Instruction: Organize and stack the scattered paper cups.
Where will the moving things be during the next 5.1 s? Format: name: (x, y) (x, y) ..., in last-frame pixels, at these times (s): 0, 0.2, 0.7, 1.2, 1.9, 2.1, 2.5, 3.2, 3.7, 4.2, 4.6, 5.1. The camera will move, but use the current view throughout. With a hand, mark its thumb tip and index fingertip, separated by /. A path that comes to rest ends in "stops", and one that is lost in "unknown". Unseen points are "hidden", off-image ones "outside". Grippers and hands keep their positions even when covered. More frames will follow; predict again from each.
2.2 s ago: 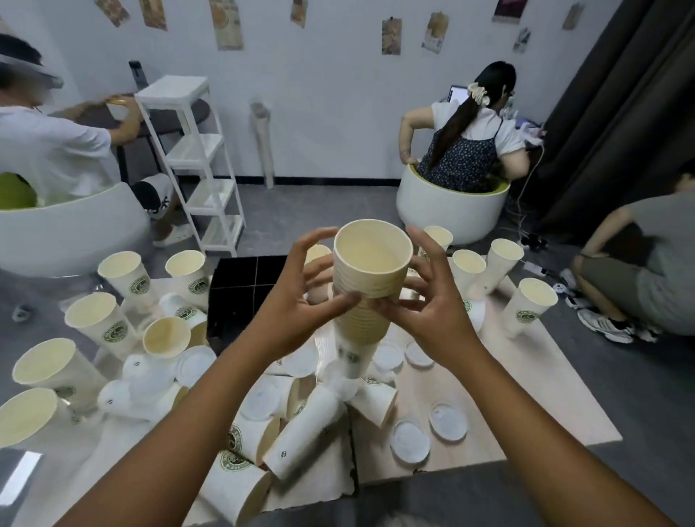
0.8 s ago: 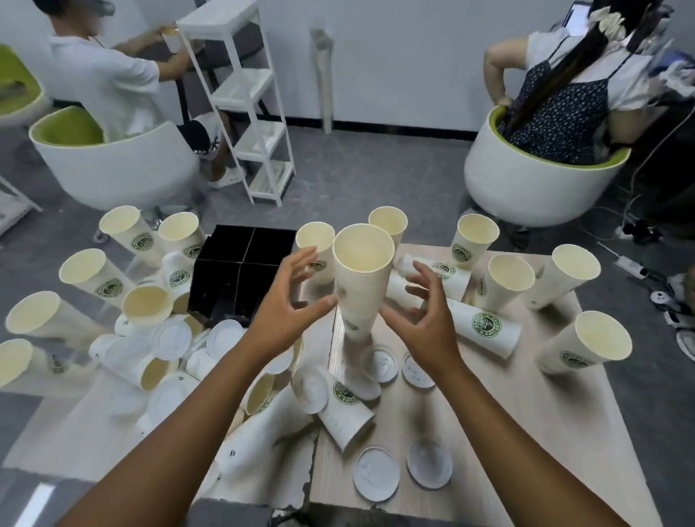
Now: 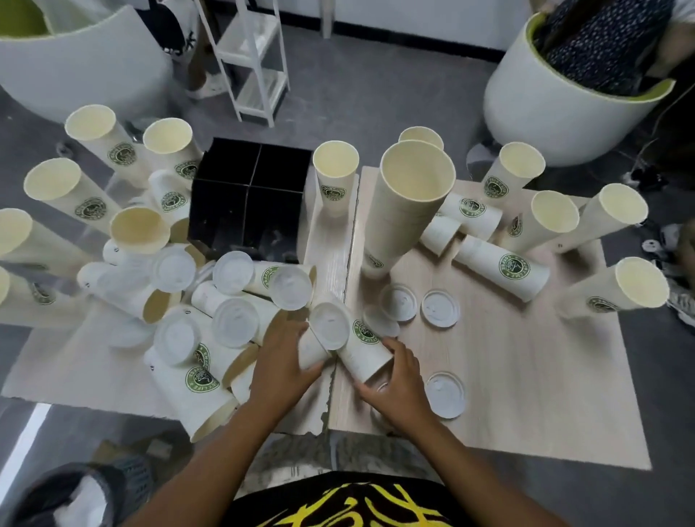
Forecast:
white paper cup with green logo: (361, 348) (365, 346) (380, 352) (438, 311) (480, 70) (424, 147) (424, 173) hidden hidden hidden hidden hidden
white paper cup with green logo: (304, 350) (309, 347) (291, 343) (281, 323) (295, 100) outside outside (426, 159) (418, 174) (421, 174) hidden hidden
left hand: (331, 361)/(310, 332) (330, 358)/(317, 343) (305, 373)/(290, 321) (293, 372)/(272, 264) (331, 139)/outside (343, 18)/outside outside (433, 182)/(414, 88) (409, 190)/(411, 128) (414, 191)/(408, 128) (293, 277)/(279, 222) (162, 392)/(146, 352)
right hand: (353, 386)/(379, 339) (364, 383)/(399, 338) (373, 385)/(412, 327) (414, 348)/(482, 256) (459, 56)/outside (396, 165)/(437, 92) (411, 185)/(464, 102) (425, 179)/(464, 107) (421, 188)/(442, 132) (424, 189)/(449, 124) (414, 323)/(419, 278) (282, 391)/(288, 345)

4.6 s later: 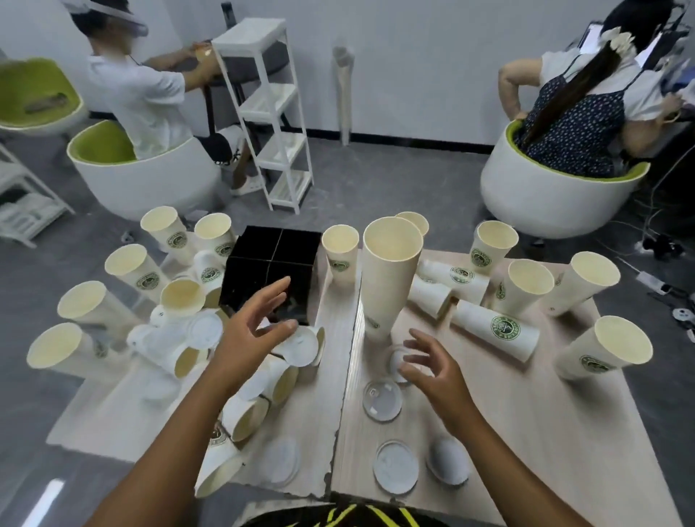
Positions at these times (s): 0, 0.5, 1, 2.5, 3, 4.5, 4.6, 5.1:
white paper cup with green logo: (217, 459) (217, 459) (217, 459) (166, 481) (174, 461) (173, 410) (174, 407) (240, 309)
left hand: (297, 324)/(289, 282) (185, 427)/(178, 390) (178, 476)/(179, 442) (145, 481)/(136, 479) (145, 468)/(140, 448) (152, 431)/(167, 366) (154, 430)/(167, 363) (205, 335)/(224, 255)
right hand: (399, 369)/(408, 332) (286, 435)/(295, 392) (239, 472)/(246, 442) (196, 471)/(194, 472) (200, 452)/(198, 455) (164, 431)/(197, 381) (165, 428)/(198, 378) (240, 343)/(276, 286)

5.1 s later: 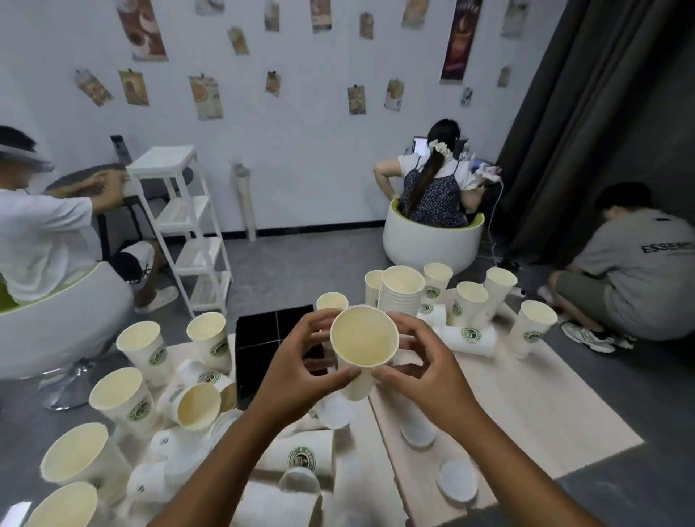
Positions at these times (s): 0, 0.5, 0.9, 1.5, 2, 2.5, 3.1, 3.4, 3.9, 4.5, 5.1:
white paper cup with green logo: (363, 348) (425, 218) (412, 246) (405, 272) (402, 286) hidden hidden hidden hidden hidden hidden
white paper cup with green logo: (277, 509) (277, 509) (277, 509) (277, 509) (277, 509) (277, 509) (277, 509) (277, 509) outside outside (332, 428)
left hand: (361, 367)/(339, 312) (428, 212)/(405, 178) (417, 246)/(392, 219) (414, 277)/(388, 243) (400, 293)/(389, 269) (386, 318)/(365, 280) (228, 517)/(187, 489) outside/(177, 520) outside/(273, 486) (281, 526)/(284, 471) (305, 452)/(296, 386)
right hand: (373, 372)/(386, 320) (437, 215)/(445, 180) (421, 248)/(424, 226) (414, 284)/(419, 250) (411, 288)/(409, 266) (419, 299)/(416, 261) (306, 445)/(294, 393) (284, 492)/(276, 439) outside/(314, 490) outside/(305, 476) (309, 459)/(328, 384)

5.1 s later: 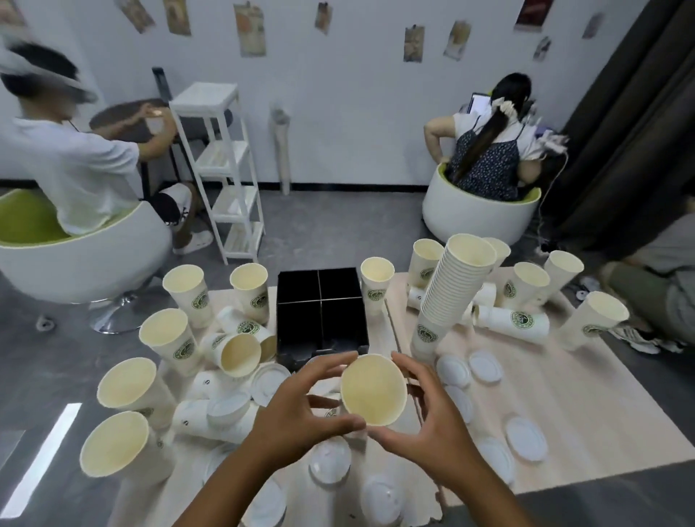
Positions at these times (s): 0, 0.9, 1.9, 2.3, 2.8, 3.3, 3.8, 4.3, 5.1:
white paper cup with green logo: (369, 391) (470, 211) (420, 277) hidden hidden hidden hidden hidden hidden
white paper cup with green logo: (126, 449) (126, 449) (126, 449) (126, 449) (126, 449) (126, 449) (126, 449) (125, 450) (45, 336)
left hand: (362, 421)/(355, 353) (557, 174)/(532, 124) (471, 266)/(464, 231) (479, 286)/(439, 239) (412, 431)/(377, 388) (249, 523)/(206, 488) (82, 522)/(31, 491) (130, 480)/(87, 445) outside
right hand: (367, 431)/(391, 356) (557, 188)/(567, 135) (474, 270)/(480, 236) (509, 281)/(524, 232) (436, 397)/(421, 341) (290, 474)/(279, 413) (160, 474)/(161, 414) (145, 466)/(147, 413) (31, 369)/(64, 296)

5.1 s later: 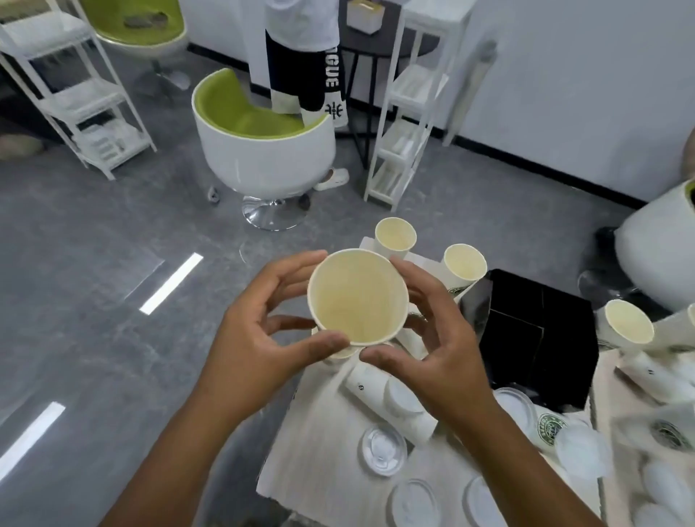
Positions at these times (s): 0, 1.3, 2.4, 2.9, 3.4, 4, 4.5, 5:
white paper cup with green logo: (356, 299) (340, 408) (344, 424) (344, 424) (344, 424) hidden hidden hidden
white paper cup with green logo: (369, 299) (369, 299) (369, 299) (375, 277) (385, 353) (352, 416) (348, 417) (341, 423)
left hand: (346, 340)/(323, 257) (334, 442)/(327, 376) (355, 307)/(350, 254) (367, 295)/(365, 244) (377, 430)/(364, 306) (348, 465)/(343, 384) (343, 457)/(340, 386) (388, 366)/(407, 314)
right hand: (363, 350)/(394, 263) (337, 439)/(365, 382) (369, 310)/(404, 273) (373, 295)/(402, 254) (383, 423)/(431, 320) (346, 463)/(377, 393) (346, 455)/(373, 394) (438, 394)/(473, 357)

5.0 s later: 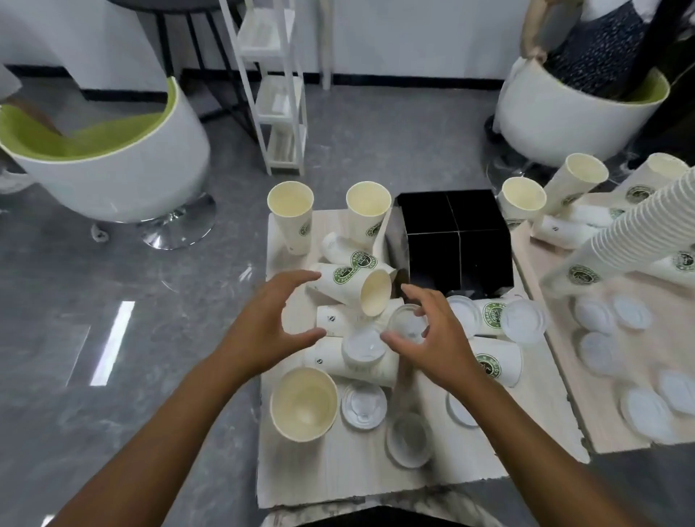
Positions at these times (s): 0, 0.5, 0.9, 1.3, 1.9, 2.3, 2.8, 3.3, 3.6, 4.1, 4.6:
white paper cup with green logo: (352, 286) (357, 285) (340, 261) (296, 289) (302, 378) (311, 395) (312, 403) stops
white paper cup with green logo: (293, 215) (293, 215) (293, 215) (293, 215) (293, 215) (293, 215) (293, 215) (291, 213) (284, 213) (273, 259) (295, 387)
left hand: (324, 335)/(320, 277) (349, 313)/(363, 264) (328, 286)/(322, 232) (276, 342)/(255, 256) (278, 436)/(262, 361) (296, 437)/(278, 377) (256, 312)/(230, 265) (281, 226)/(258, 186) (277, 230)/(259, 189) (268, 300)/(218, 230) (303, 475)/(242, 380)
right hand: (383, 336)/(400, 288) (356, 315)/(382, 264) (330, 292)/(356, 230) (291, 344)/(313, 246) (299, 439)/(306, 346) (308, 442)/(315, 363) (311, 300)/(330, 241) (279, 224)/(303, 180) (276, 225)/(295, 186) (289, 298)/(292, 212) (321, 457)/(314, 352)

